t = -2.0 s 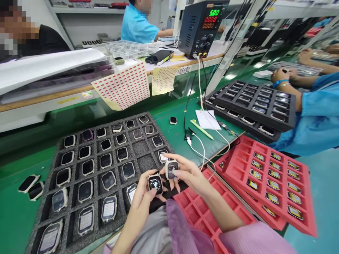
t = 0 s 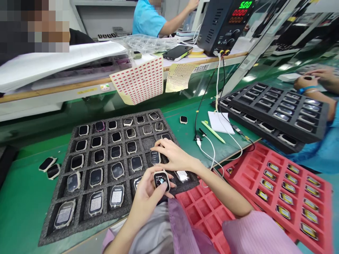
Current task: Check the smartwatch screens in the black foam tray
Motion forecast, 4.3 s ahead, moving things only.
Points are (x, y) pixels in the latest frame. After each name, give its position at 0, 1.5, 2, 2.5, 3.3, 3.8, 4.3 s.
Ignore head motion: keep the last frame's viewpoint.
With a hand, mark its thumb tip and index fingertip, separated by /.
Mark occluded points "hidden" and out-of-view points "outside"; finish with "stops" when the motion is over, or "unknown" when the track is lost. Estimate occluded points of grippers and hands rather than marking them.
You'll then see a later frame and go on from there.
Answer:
silver smartwatch: (161, 181) (65, 200) (117, 161) (121, 167) stops
silver smartwatch: (137, 163) (149, 157) (148, 161) (146, 161) (146, 165) stops
left hand: (167, 181)/(164, 169) (71, 193)/(68, 185) (126, 163)/(123, 150) (127, 167)/(126, 160) (126, 172)/(126, 165) stops
right hand: (156, 165)/(150, 150) (146, 161)/(140, 145) (151, 161)/(141, 148) (151, 160)/(141, 148) (148, 166)/(140, 154) stops

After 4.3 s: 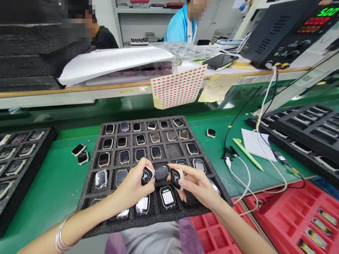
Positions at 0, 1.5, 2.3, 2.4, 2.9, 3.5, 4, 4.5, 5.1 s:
silver smartwatch: (147, 175) (156, 175) (156, 178) (157, 178) (156, 177) (124, 150) (122, 157) (121, 155) (136, 155)
silver smartwatch: (176, 178) (178, 178) (191, 191) stops
silver smartwatch: hidden hidden hidden hidden hidden (142, 180) (148, 178) (155, 153) (156, 153)
left hand: (152, 177)/(153, 172) (158, 178)/(161, 167) (162, 176)/(161, 170) (162, 177)/(161, 170) (164, 183)/(161, 169) (131, 149)/(129, 142) (128, 153)/(127, 147) (130, 153)/(127, 146) (143, 156)/(140, 145)
right hand: (178, 180)/(169, 164) (176, 179)/(171, 160) (194, 207)/(184, 178) (194, 204)/(185, 178) unknown

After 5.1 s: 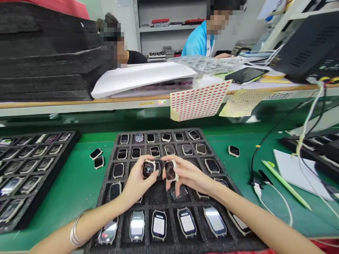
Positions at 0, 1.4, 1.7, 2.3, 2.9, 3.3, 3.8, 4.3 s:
silver smartwatch: (149, 169) (151, 177) (150, 178) (150, 176) (152, 174) (151, 172) (152, 173) (148, 176)
silver smartwatch: (171, 170) (168, 177) (168, 178) (169, 176) (170, 175) (171, 170) (171, 172) (169, 174)
left hand: (156, 171)/(154, 159) (156, 180)/(159, 170) (156, 180)/(159, 170) (155, 180)/(159, 169) (159, 181)/(159, 164) (152, 174)/(155, 163) (155, 176)/(156, 164) (154, 179)/(155, 168)
right hand: (173, 169)/(162, 159) (170, 178)/(161, 169) (170, 180)/(161, 170) (171, 179)/(162, 169) (171, 174)/(161, 163) (171, 170)/(162, 158) (170, 172)/(162, 158) (170, 177)/(160, 164)

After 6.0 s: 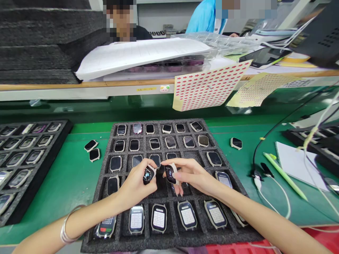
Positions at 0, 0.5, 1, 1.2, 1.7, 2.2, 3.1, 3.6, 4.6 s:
silver smartwatch: (149, 174) (148, 174) (152, 167) (154, 168) (154, 168) (153, 167) (155, 172) (134, 153) (135, 169)
silver smartwatch: (171, 174) (172, 174) (171, 170) (172, 169) (173, 169) (174, 174) (181, 181) (178, 183) (178, 183)
silver smartwatch: hidden hidden hidden hidden hidden hidden hidden (134, 190) (156, 168)
left hand: (154, 178)/(156, 169) (153, 177)/(156, 169) (156, 172)/(157, 155) (155, 173)/(158, 156) (155, 173)/(158, 158) (156, 169)/(157, 158) (162, 178)/(160, 165) (142, 154)/(139, 141) (143, 173)/(141, 160)
right hand: (173, 175)/(161, 163) (174, 176)/(162, 165) (173, 169)/(162, 161) (173, 169)/(163, 156) (171, 169)/(163, 154) (174, 186)/(163, 163) (184, 188)/(175, 174) (135, 189)/(130, 182) (158, 168)/(147, 156)

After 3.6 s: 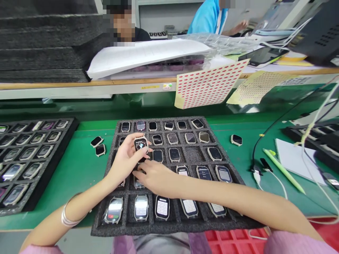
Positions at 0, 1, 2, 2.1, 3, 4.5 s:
silver smartwatch: (140, 145) (140, 161) (137, 164) (136, 164) (135, 164) (145, 163)
silver smartwatch: (139, 181) (161, 159) (161, 163) (161, 162) (161, 165) (162, 161)
left hand: (148, 146)/(144, 135) (148, 165)/(146, 153) (143, 167)/(144, 161) (143, 167)/(143, 161) (142, 166)/(141, 160) (145, 167)/(149, 152)
right hand: (141, 180)/(135, 174) (162, 159)/(152, 149) (163, 162)/(152, 155) (163, 162)/(152, 155) (161, 166)/(151, 157) (163, 162)/(155, 149)

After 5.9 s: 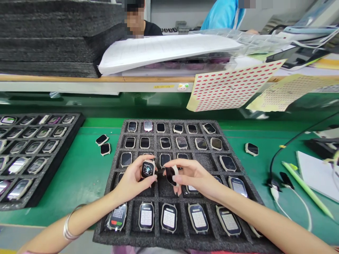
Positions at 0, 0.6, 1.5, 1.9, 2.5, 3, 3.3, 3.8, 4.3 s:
silver smartwatch: (148, 169) (146, 175) (145, 172) (144, 170) (145, 169) (152, 171) (152, 171) (146, 165) (118, 143)
left hand: (156, 176)/(155, 157) (150, 180)/(155, 170) (150, 177)/(154, 166) (149, 175)/(153, 163) (154, 175)/(154, 156) (151, 173)/(157, 158) (151, 174)/(157, 159) (149, 170)/(150, 152) (122, 142)/(120, 132)
right hand: (173, 179)/(164, 166) (173, 179)/(163, 167) (171, 182)/(161, 169) (171, 181)/(162, 168) (172, 177)/(161, 160) (172, 173)/(163, 156) (172, 171)/(163, 158) (167, 193)/(158, 167) (129, 190)/(127, 184)

